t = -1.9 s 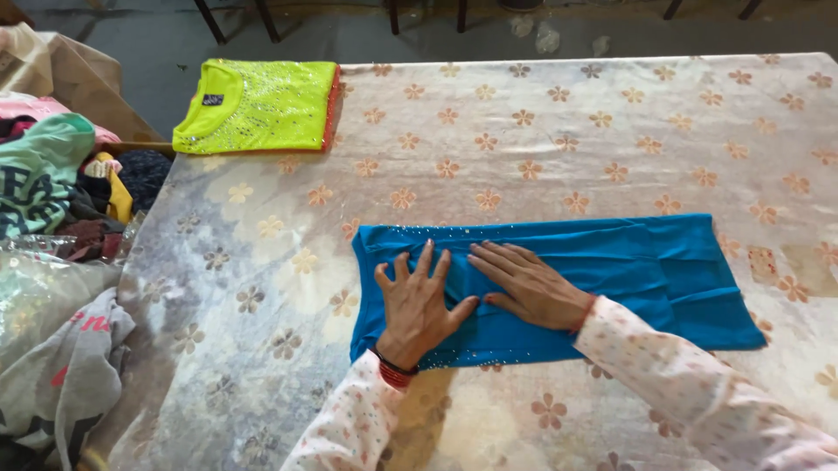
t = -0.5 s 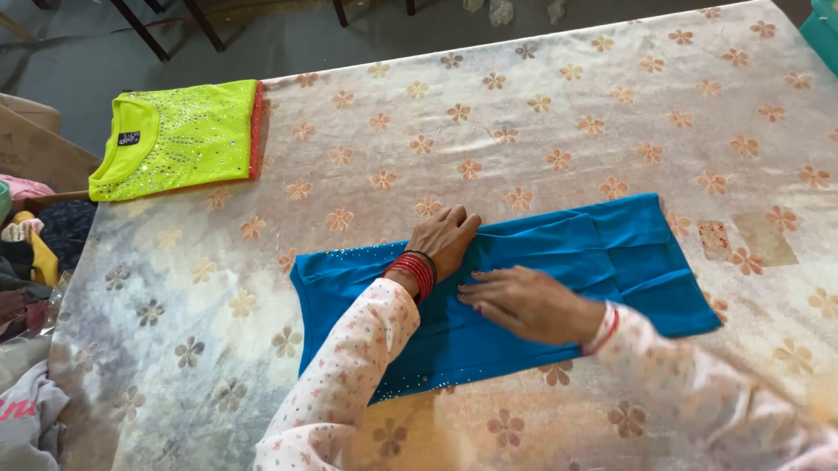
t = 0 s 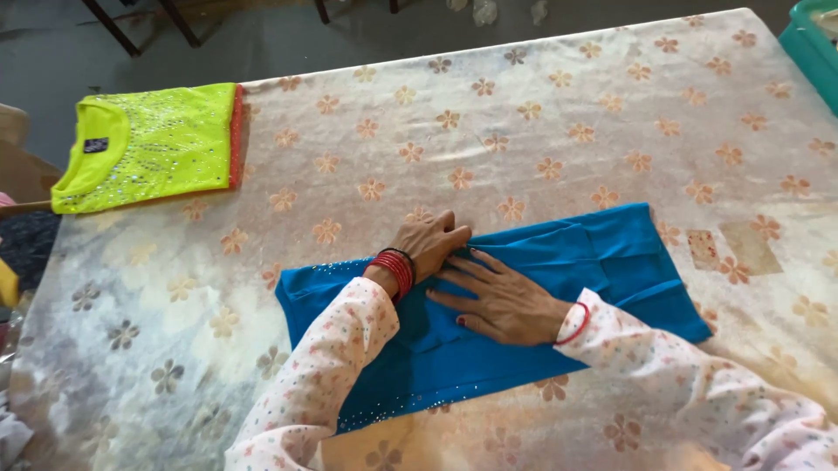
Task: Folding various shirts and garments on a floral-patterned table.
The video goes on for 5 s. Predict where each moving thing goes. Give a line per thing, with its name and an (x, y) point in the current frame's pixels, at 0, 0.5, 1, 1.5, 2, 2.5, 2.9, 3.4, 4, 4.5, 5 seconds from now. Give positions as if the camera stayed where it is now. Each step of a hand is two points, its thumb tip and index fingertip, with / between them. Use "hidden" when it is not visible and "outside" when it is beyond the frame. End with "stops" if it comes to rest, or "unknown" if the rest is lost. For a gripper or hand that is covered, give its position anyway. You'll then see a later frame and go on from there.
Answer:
left hand: (460, 244)/(462, 239) (468, 244)/(481, 237) (517, 239)/(509, 236) (515, 228)/(514, 213) (533, 232)/(548, 220) (563, 223)/(567, 212) (569, 223)/(577, 211) (601, 264)/(605, 227) (515, 339)/(514, 291) (404, 297)/(400, 259) (453, 287)/(436, 239)
right hand: (457, 325)/(430, 295) (470, 374)/(439, 344) (526, 318)/(508, 284) (533, 335)/(509, 299) (545, 318)/(527, 286) (554, 329)/(538, 287) (554, 343)/(535, 303) (556, 366)/(558, 340) (507, 310)/(481, 283) (546, 247)/(545, 206) (487, 282)/(497, 233)

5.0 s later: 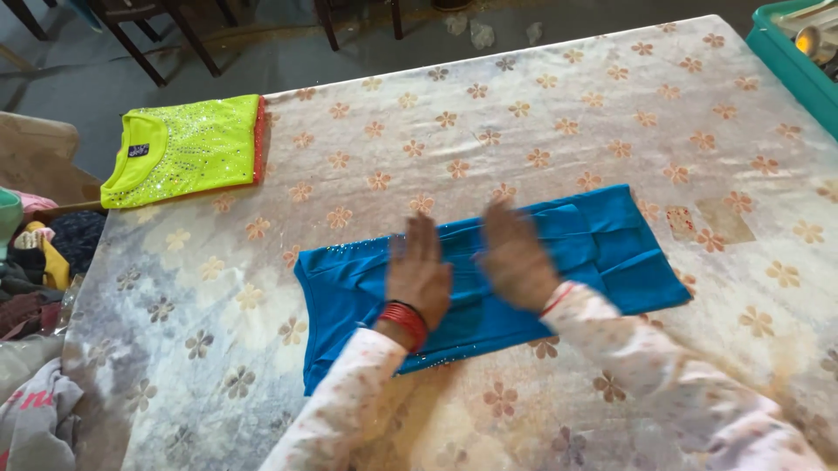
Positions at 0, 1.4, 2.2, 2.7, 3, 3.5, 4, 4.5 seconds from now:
blue shirt with rhinestones: (487, 288) (475, 292) (465, 289) (384, 309) (388, 304) (379, 305) (374, 314) (385, 313)
left hand: (448, 264)/(432, 220) (553, 371)/(540, 312) (491, 313)/(477, 274) (397, 360)/(428, 339) (319, 437)/(365, 391) (280, 446)/(335, 400) (353, 422)/(354, 412) (452, 376)/(454, 359)
right hand: (480, 258)/(487, 213) (568, 239)/(622, 209) (570, 239)/(593, 247) (384, 255)/(403, 220) (365, 274)/(377, 234) (308, 336)/(323, 276) (452, 358)/(450, 329) (490, 355)/(488, 342)

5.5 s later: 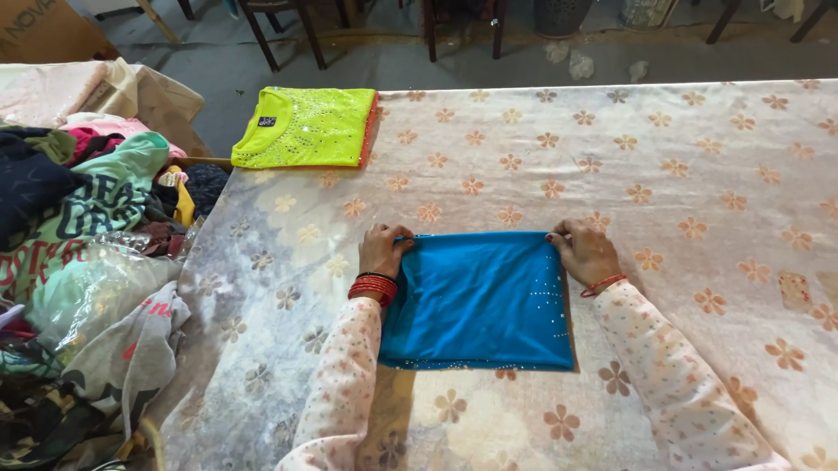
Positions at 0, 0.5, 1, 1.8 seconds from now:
left hand: (409, 243)/(409, 238) (439, 313)/(403, 316) (411, 322)/(391, 325) (493, 307)/(474, 266)
right hand: (549, 237)/(554, 234) (533, 386)/(540, 355) (564, 377)/(564, 359) (486, 320)/(487, 276)

